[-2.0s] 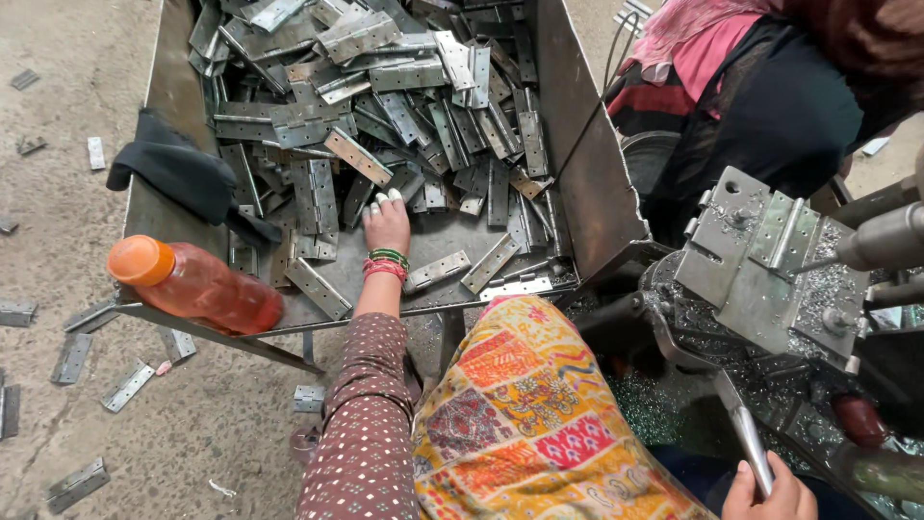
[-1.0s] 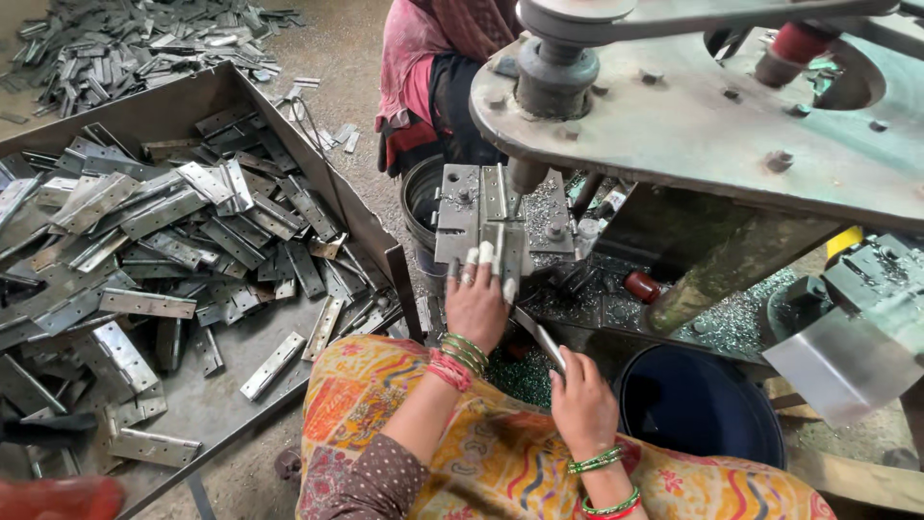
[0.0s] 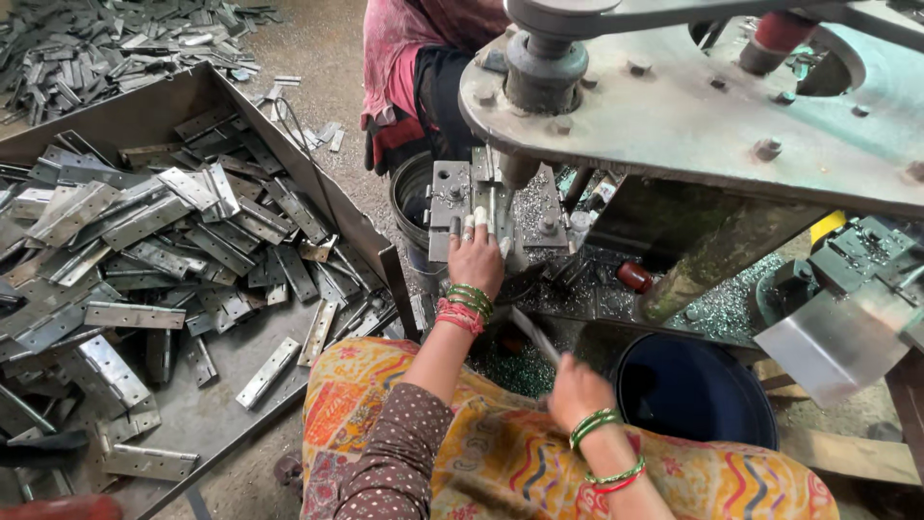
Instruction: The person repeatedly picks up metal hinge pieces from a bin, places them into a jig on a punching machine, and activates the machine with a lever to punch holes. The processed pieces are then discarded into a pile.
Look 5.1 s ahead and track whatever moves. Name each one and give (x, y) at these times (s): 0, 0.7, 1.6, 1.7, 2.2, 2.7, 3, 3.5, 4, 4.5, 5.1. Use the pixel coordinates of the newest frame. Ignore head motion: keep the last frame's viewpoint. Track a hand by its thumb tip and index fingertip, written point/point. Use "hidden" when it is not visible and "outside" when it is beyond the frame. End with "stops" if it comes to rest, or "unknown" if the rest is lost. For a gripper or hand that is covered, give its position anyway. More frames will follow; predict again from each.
greenish steel hinge: (492, 214) (490, 191) (492, 195) (498, 224) (530, 225) (494, 234) (493, 225) (494, 221) (491, 211) (490, 208) (491, 189)
left hand: (491, 249)/(486, 237) (496, 238)/(492, 228) (493, 243)/(492, 241) (499, 271)/(497, 265) (516, 241)/(511, 235) (498, 261)/(480, 242) (499, 259)/(488, 243) (493, 254)/(486, 243) (491, 245)/(484, 236) stops
right hand: (548, 392)/(570, 366) (538, 412)/(568, 367) (550, 375)/(568, 340) (553, 362)/(569, 329) (558, 353)/(571, 325) (553, 355)/(565, 328) (547, 379)/(566, 344) (545, 377)/(571, 354) (539, 380)/(569, 349) (537, 400)/(565, 365) (540, 385)/(566, 345)

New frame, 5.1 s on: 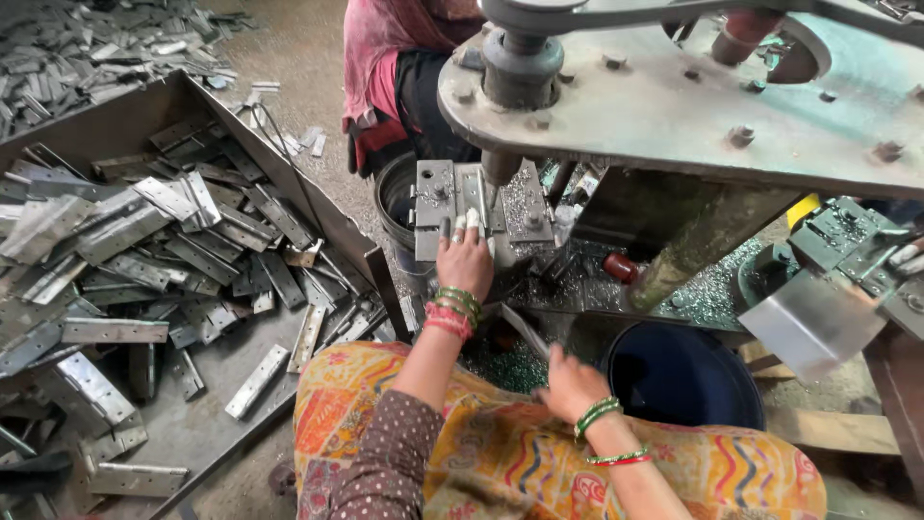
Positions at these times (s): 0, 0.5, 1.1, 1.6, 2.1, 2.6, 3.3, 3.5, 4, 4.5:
metal machine lever handle: (530, 337) (535, 354) (548, 337) (544, 337) (534, 335) (532, 336) (537, 327) (533, 351) (534, 356) (535, 335)
greenish steel hinge: (479, 196) (468, 181) (478, 185) (478, 185) (478, 185) (478, 185) (478, 185) hidden hidden hidden
shiny steel hinge: (257, 380) (257, 380) (261, 374) (265, 355) (482, 245) (486, 243) (482, 231) (479, 215) (481, 200) (481, 192)
left hand: (483, 249)/(479, 243) (478, 243)/(476, 242) (258, 383)/(254, 366) (275, 362)/(281, 350) (471, 272)/(467, 253) (493, 275)/(481, 263) (492, 257)/(480, 244) (484, 249)/(476, 234) (486, 241)/(483, 231) (481, 231)/(480, 228)
right hand: (535, 390)/(559, 349) (538, 405)/(558, 363) (559, 359)/(566, 345) (553, 358)/(558, 338) (546, 366)/(551, 341) (539, 368)/(550, 338) (542, 382)/(566, 341) (539, 412)/(561, 356) (535, 413)/(561, 356) (540, 397)/(563, 348)

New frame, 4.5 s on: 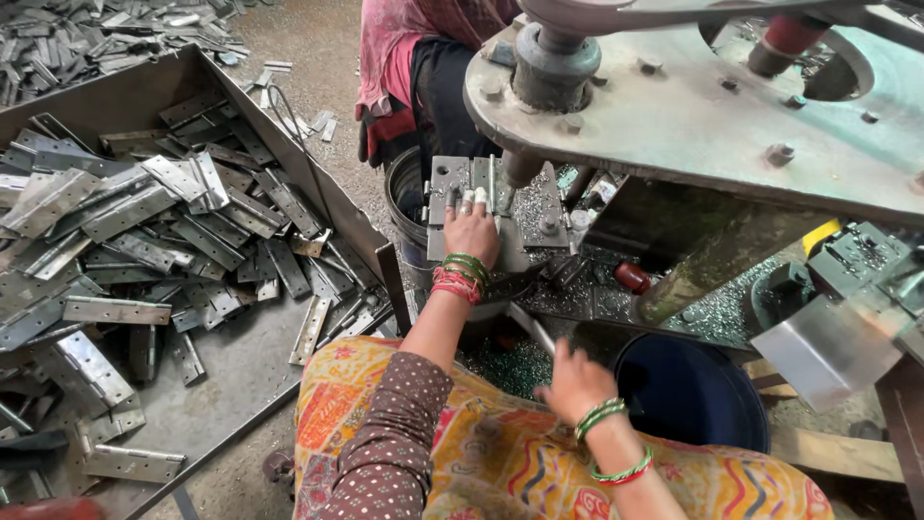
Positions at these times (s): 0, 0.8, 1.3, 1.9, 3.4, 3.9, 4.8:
metal machine lever handle: (537, 332) (554, 343) (549, 341) (550, 340) (534, 346) (532, 352) (536, 334)
shiny steel hinge: (491, 186) (519, 277) (492, 235) (467, 217) (496, 222) (491, 210) (490, 199)
left hand: (489, 225)/(487, 222) (507, 298)/(509, 281) (485, 254)/(483, 237) (445, 228)/(439, 213) (498, 270)/(489, 256) (492, 249)/(484, 240) (493, 241)/(487, 238)
right hand: (539, 394)/(565, 347) (548, 354)/(580, 323) (546, 355)/(576, 322) (547, 353)/(571, 324) (535, 411)/(563, 362) (536, 412)/(563, 358) (536, 397)/(565, 345)

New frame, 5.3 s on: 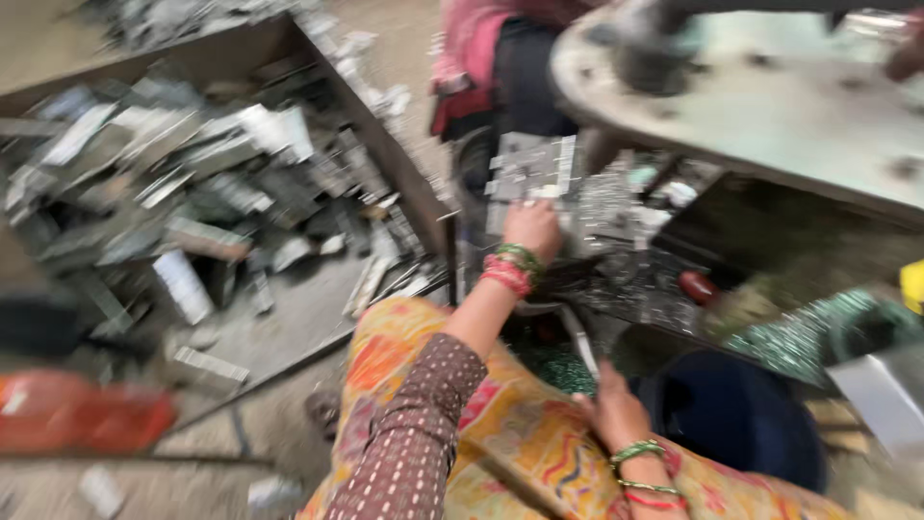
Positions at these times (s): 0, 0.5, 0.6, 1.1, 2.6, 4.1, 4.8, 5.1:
metal machine lever handle: (582, 347) (600, 343) (601, 342) (611, 346) (598, 338) (595, 340) stops
grey steel hinge: hidden (323, 242) (322, 242) (336, 222) (329, 213) (294, 307) (297, 309) (321, 274)
left hand: (552, 231)/(549, 227) (339, 252)/(336, 248) (335, 253)/(332, 250) (356, 226)/(353, 225) (344, 214)/(341, 211) (287, 326)/(277, 301) (286, 328)/(287, 318) (308, 303)/(307, 282)
right hand: (576, 396)/(606, 357) (607, 359)/(613, 350) (612, 361)/(617, 353) (623, 362)/(625, 353) (612, 356)/(616, 349) (609, 363)/(610, 358) (607, 361)/(608, 355) (602, 364)/(604, 353)

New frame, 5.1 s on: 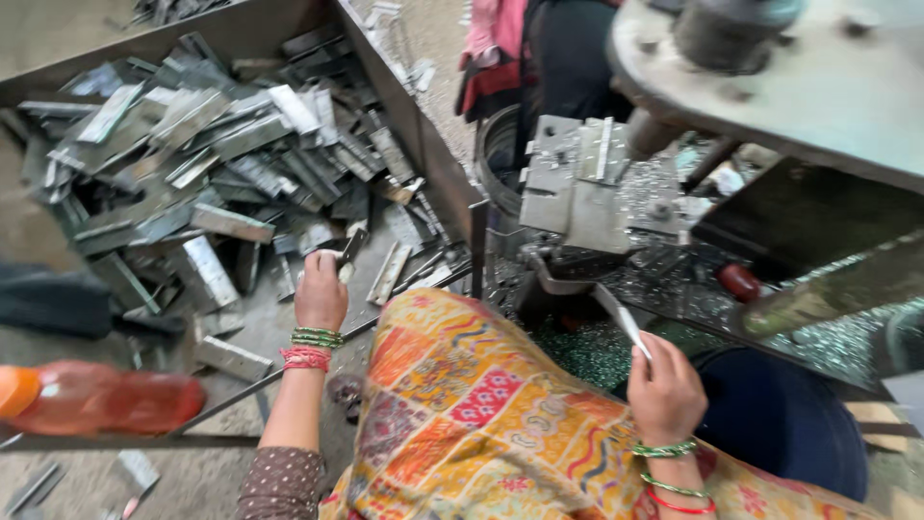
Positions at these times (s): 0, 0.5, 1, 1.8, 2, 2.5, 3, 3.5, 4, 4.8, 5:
metal machine lever handle: (628, 325) (622, 315) (625, 324) (609, 322) (611, 323) (618, 307) (618, 306) (608, 328) (603, 329) (614, 305) (605, 332)
grey steel hinge: (351, 248) (598, 211) (595, 205) (593, 198) (592, 201) (593, 211) (594, 203) (596, 201) (598, 193) (593, 180) (595, 175)
left hand: (338, 278)/(337, 256) (576, 239)/(578, 217) (588, 247)/(582, 228) (593, 242)/(585, 225) (595, 242)/(586, 226) (598, 260)/(586, 240) (599, 251)/(589, 236) (598, 249)/(589, 232) (594, 245)/(587, 230) (588, 228)/(582, 220) (590, 226)/(582, 217)
right hand: (640, 345)/(643, 333) (630, 348)/(639, 329) (625, 353)/(641, 328) (599, 383)/(641, 341) (601, 380)/(643, 338) (604, 353)/(644, 329) (604, 354)/(644, 329) (597, 391)/(639, 338) (590, 399)/(632, 344) (604, 365)/(646, 324) (593, 399)/(634, 349)

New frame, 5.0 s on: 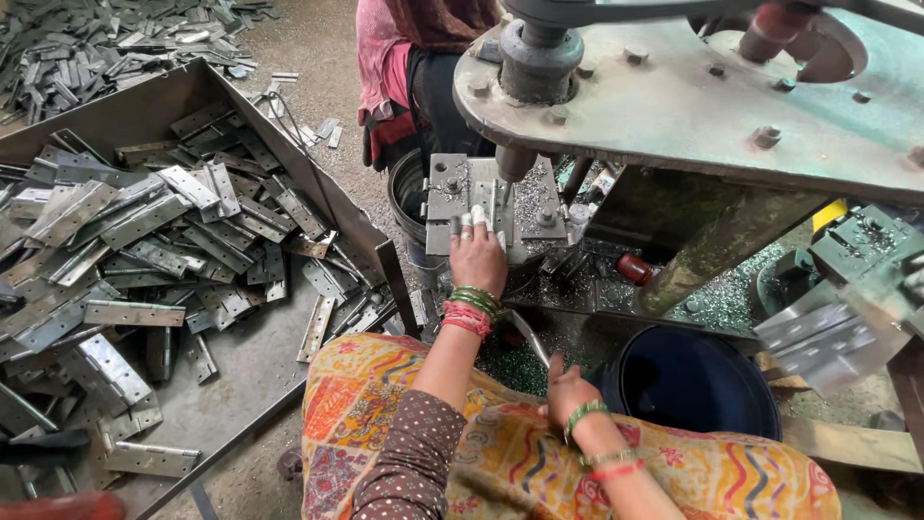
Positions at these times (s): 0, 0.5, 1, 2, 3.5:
metal machine lever handle: (533, 341) (534, 317) (534, 315) (533, 344) (549, 317)
grey steel hinge: (491, 202) (493, 195) (493, 191) (493, 181) (495, 233)
left hand: (496, 247)/(489, 241) (497, 240)/(493, 232) (493, 235)/(491, 232) (490, 218)/(488, 215) (492, 269)/(482, 248)
right hand: (533, 406)/(561, 351) (535, 383)/(564, 332) (538, 375)/(563, 326) (538, 403)/(564, 347) (550, 330)/(561, 315)

